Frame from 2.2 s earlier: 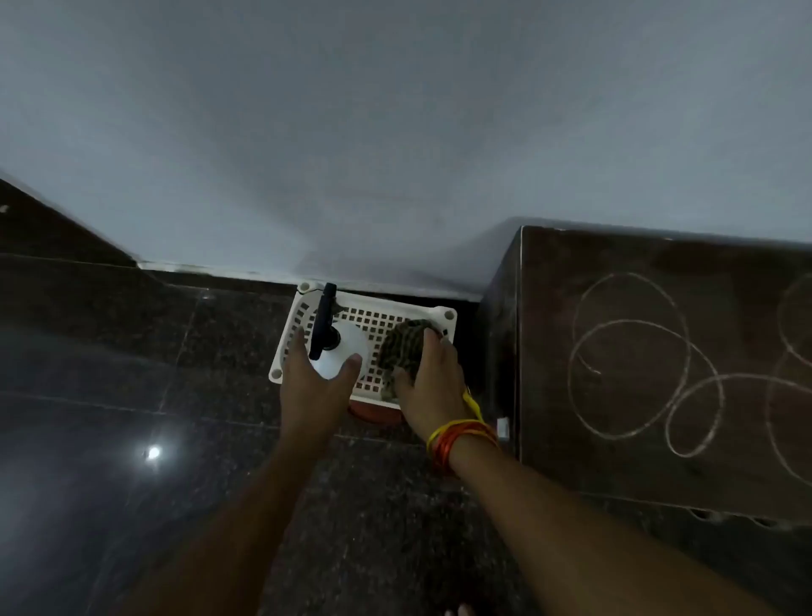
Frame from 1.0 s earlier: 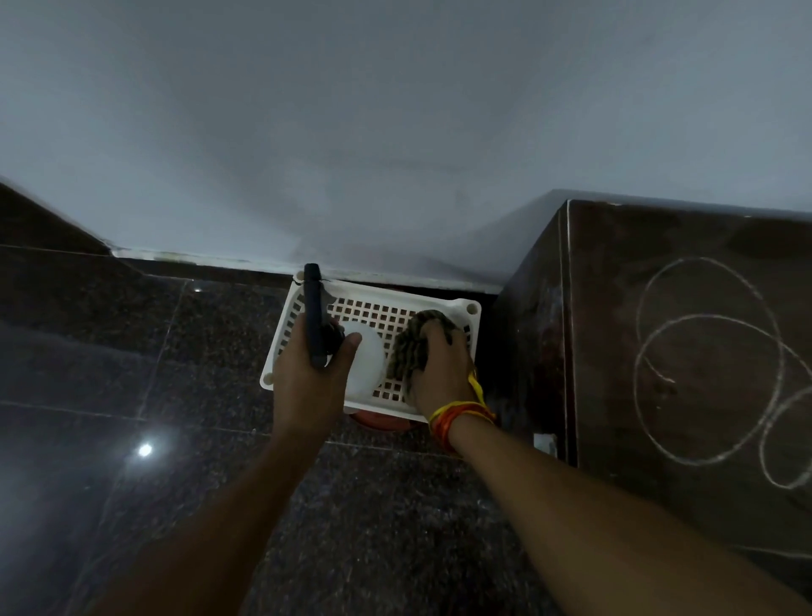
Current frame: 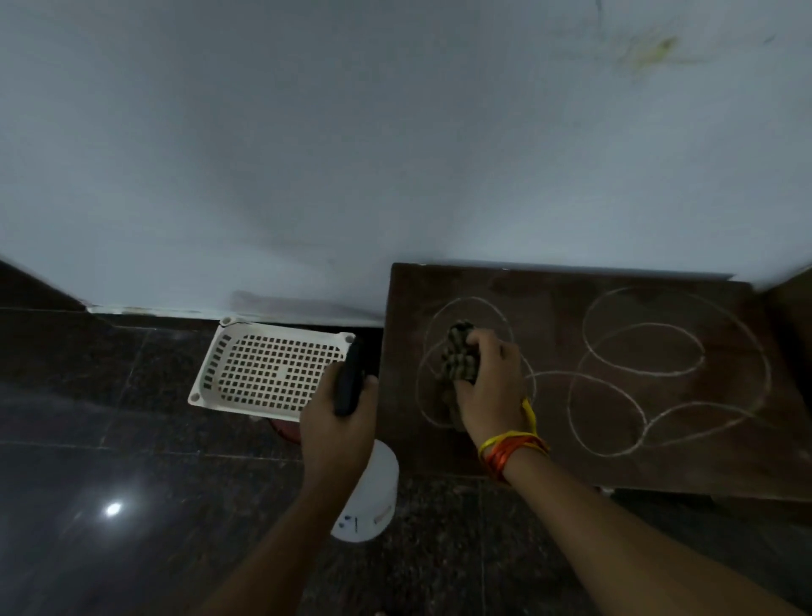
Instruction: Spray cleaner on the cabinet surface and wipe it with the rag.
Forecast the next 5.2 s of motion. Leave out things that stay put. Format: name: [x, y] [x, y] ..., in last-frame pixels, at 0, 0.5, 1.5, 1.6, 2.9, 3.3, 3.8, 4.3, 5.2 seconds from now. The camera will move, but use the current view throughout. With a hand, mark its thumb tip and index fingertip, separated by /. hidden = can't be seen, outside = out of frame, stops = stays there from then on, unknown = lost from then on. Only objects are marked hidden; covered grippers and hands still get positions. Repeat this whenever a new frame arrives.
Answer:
white spray bottle with black nozzle: [369, 485] [456, 567] [426, 612] [421, 595] outside outside outside outside [561, 598]
dark checkered rag: [457, 359] [571, 378] [539, 418] [520, 418] [547, 459] [581, 493] [594, 511] [567, 474] [632, 393]
left hand: [374, 372]/[375, 376] [456, 450]/[457, 468] [420, 483]/[418, 503] [413, 467]/[412, 491] [462, 523]/[452, 542] [501, 580]/[499, 611] [463, 607]/outside [447, 554]/[437, 569] [562, 468]/[549, 479]
right hand: [463, 380]/[464, 338] [576, 397]/[587, 341] [548, 436]/[558, 379] [527, 437]/[537, 381] [551, 480]/[566, 420] [586, 517]/[606, 456] [600, 537]/[618, 475] [573, 498]/[595, 435] [637, 414]/[657, 360]

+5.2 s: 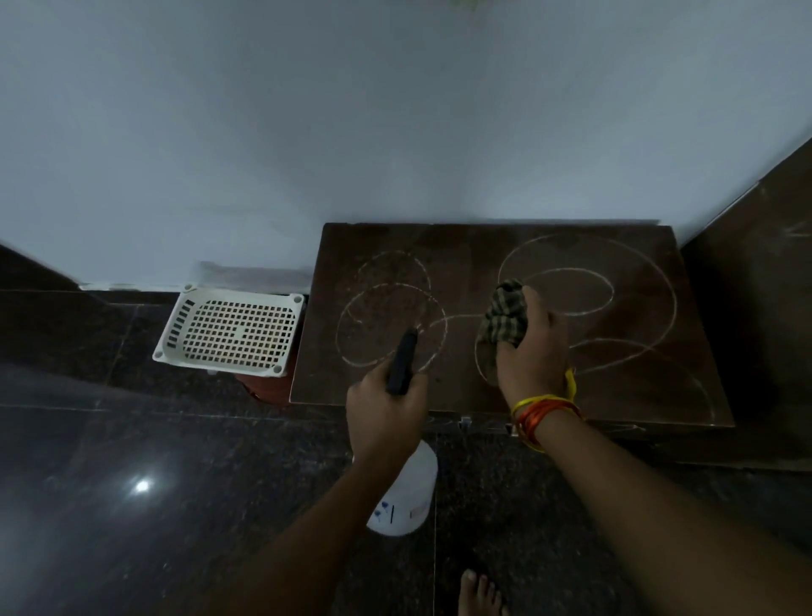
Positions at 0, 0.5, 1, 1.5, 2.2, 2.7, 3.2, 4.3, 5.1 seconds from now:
white spray bottle with black nozzle: [407, 483] [350, 470] [316, 417] [308, 397] [281, 408] [263, 393] [258, 347] [240, 374] [229, 386]
dark checkered rag: [504, 318] [421, 352] [399, 266] [394, 286] [381, 266] [370, 262] [362, 259] [326, 326] [305, 328]
left hand: [419, 377]/[415, 391] [350, 383]/[348, 398] [331, 334]/[330, 350] [325, 315]/[319, 331] [304, 320]/[298, 337] [286, 304]/[279, 327] [270, 259]/[268, 278] [248, 286]/[247, 309] [237, 296]/[238, 319]
right hand: [509, 337]/[527, 286] [415, 379]/[429, 319] [390, 291]/[403, 249] [388, 306]/[398, 265] [377, 285]/[383, 245] [366, 281]/[373, 242] [359, 282]/[366, 242] [316, 357]/[323, 310] [293, 351]/[309, 315]

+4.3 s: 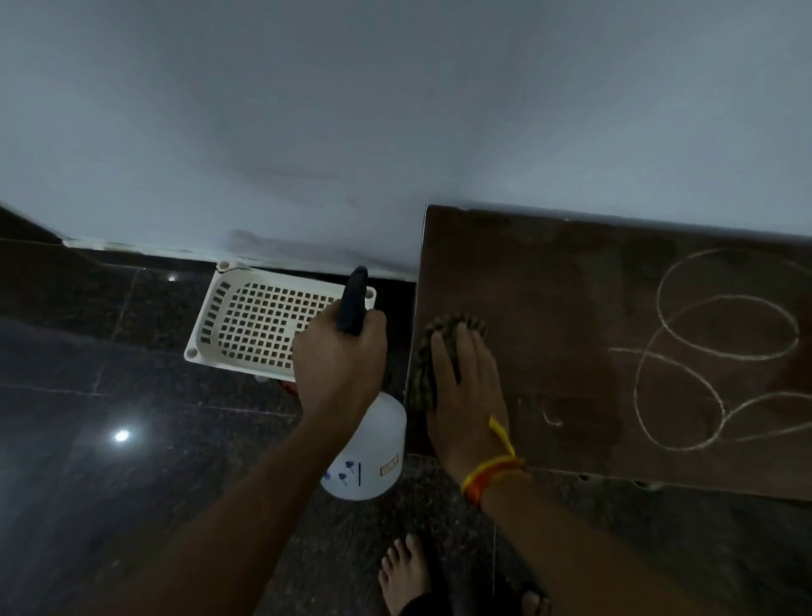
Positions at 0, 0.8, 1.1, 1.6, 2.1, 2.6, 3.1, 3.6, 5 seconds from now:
white spray bottle with black nozzle: [370, 442] [363, 465] [377, 474] [395, 478] [389, 381] [391, 356] [385, 352] [416, 359] [473, 521]
dark checkered rag: [443, 353] [418, 355] [439, 393] [450, 323] [448, 273] [445, 225] [441, 222] [515, 237] [527, 380]
left hand: [374, 311]/[369, 341] [369, 330]/[362, 360] [387, 335]/[377, 360] [401, 339]/[391, 364] [393, 257]/[391, 286] [404, 238]/[397, 266] [399, 229]/[391, 260] [426, 224]/[424, 253] [474, 367]/[477, 402]
right hand: [428, 393]/[442, 332] [406, 387]/[421, 337] [427, 442]/[440, 379] [443, 354]/[453, 304] [438, 309]/[452, 256] [435, 242]/[445, 206] [430, 237]/[437, 200] [505, 263]/[522, 217] [513, 420]/[531, 366]

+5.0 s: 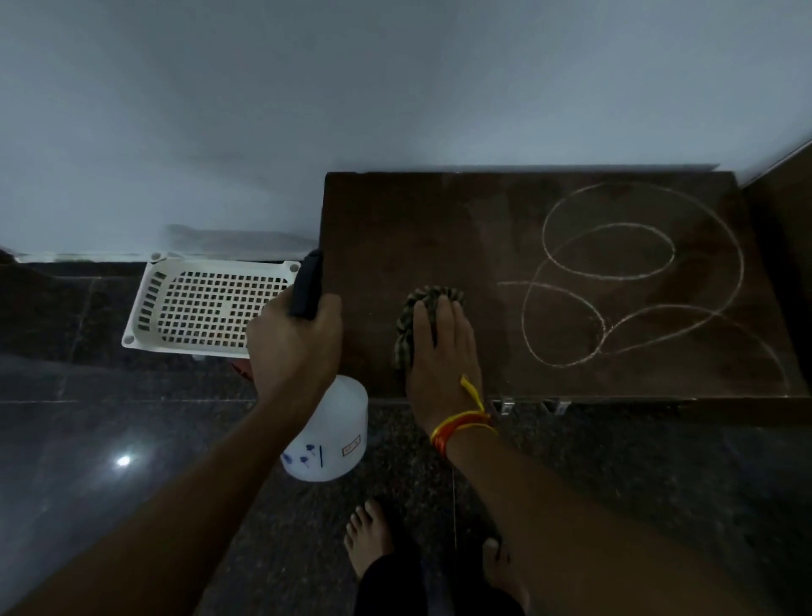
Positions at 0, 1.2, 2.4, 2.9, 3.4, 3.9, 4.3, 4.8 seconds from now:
white spray bottle with black nozzle: [332, 425] [402, 382] [403, 297] [407, 299] [440, 339] [470, 410] [475, 442] [489, 447]
dark checkered rag: [422, 320] [472, 295] [442, 189] [483, 183] [489, 243] [495, 325] [500, 343] [529, 338]
left hand: [328, 293]/[330, 322] [402, 251]/[403, 278] [400, 190]/[403, 206] [405, 185]/[410, 204] [440, 218]/[443, 243] [463, 282]/[461, 305] [469, 314]/[465, 333] [489, 316]/[485, 335]
right hand: [415, 359]/[424, 306] [461, 332]/[473, 280] [431, 208]/[446, 169] [477, 199]/[488, 164] [481, 269]/[489, 228] [484, 361]/[493, 312] [485, 384]/[499, 329] [518, 372]/[529, 322]

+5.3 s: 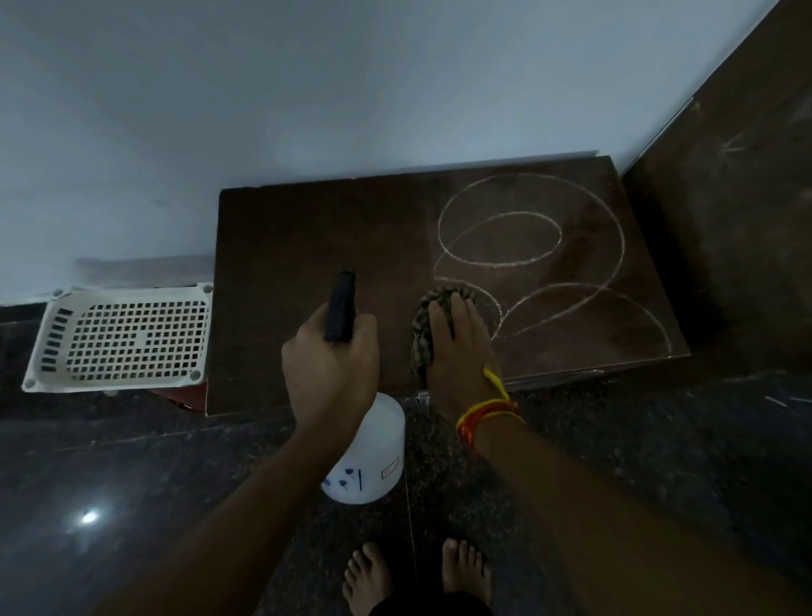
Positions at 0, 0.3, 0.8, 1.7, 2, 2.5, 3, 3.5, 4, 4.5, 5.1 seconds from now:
white spray bottle with black nozzle: [370, 445] [370, 434] [387, 383] [390, 313] [386, 315] [385, 353] [403, 453] [433, 463] [491, 457] [570, 466] [622, 464]
dark checkered rag: [439, 323] [442, 342] [432, 314] [417, 207] [412, 187] [420, 263] [429, 348] [445, 360] [528, 324] [629, 278] [692, 239]
left hand: [359, 313]/[361, 333] [364, 302]/[364, 326] [380, 265]/[384, 277] [376, 209]/[378, 228] [374, 209]/[376, 225] [369, 229]/[370, 251] [398, 306]/[392, 333] [408, 320]/[406, 344] [468, 327]/[467, 351] [546, 339]/[554, 365] [610, 334]/[621, 357]
right hand: [431, 351]/[436, 301] [438, 387]/[440, 326] [423, 357]/[429, 303] [410, 227]/[415, 195] [405, 199]/[411, 166] [416, 290]/[420, 250] [412, 393]/[425, 336] [437, 403]/[438, 351] [525, 344]/[522, 300] [644, 306]/[638, 250] [708, 266]/[715, 207]

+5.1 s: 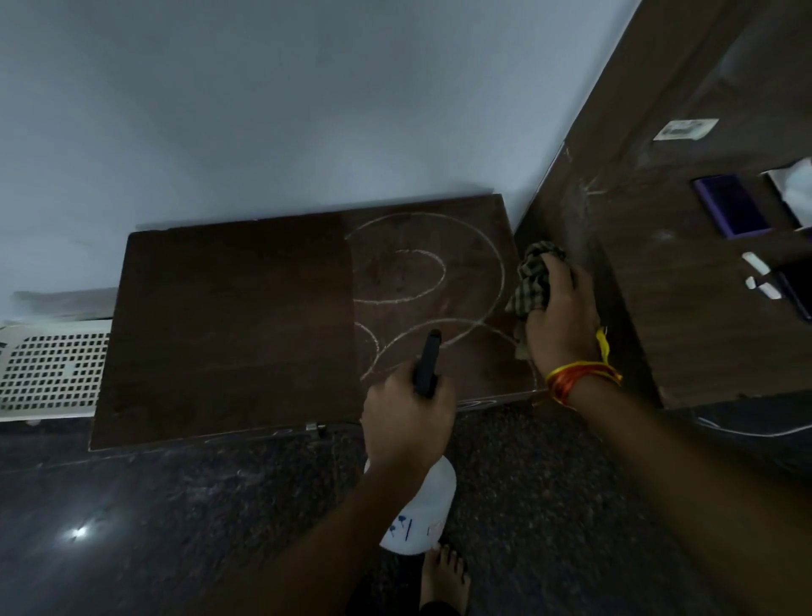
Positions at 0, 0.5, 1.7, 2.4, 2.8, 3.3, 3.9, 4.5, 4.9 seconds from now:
white spray bottle with black nozzle: [422, 502] [375, 540] [330, 491] [319, 445] [305, 446] [299, 424] [289, 382] [276, 323] [272, 323]
dark checkered rag: [533, 282] [520, 290] [398, 355] [371, 350] [368, 353] [366, 333] [361, 296] [354, 255] [350, 243]
left hand: [437, 376]/[435, 400] [417, 428]/[399, 454] [323, 382]/[320, 408] [309, 340]/[311, 360] [301, 337]/[297, 359] [303, 317]/[297, 339] [296, 283]/[292, 299] [279, 230]/[278, 239] [277, 234]/[276, 241]
right hand: [545, 308]/[551, 253] [533, 316]/[534, 261] [388, 390]/[393, 351] [358, 395]/[363, 340] [350, 404]/[360, 342] [346, 378]/[358, 322] [352, 324]/[355, 281] [346, 280]/[350, 239] [341, 269]/[346, 229]

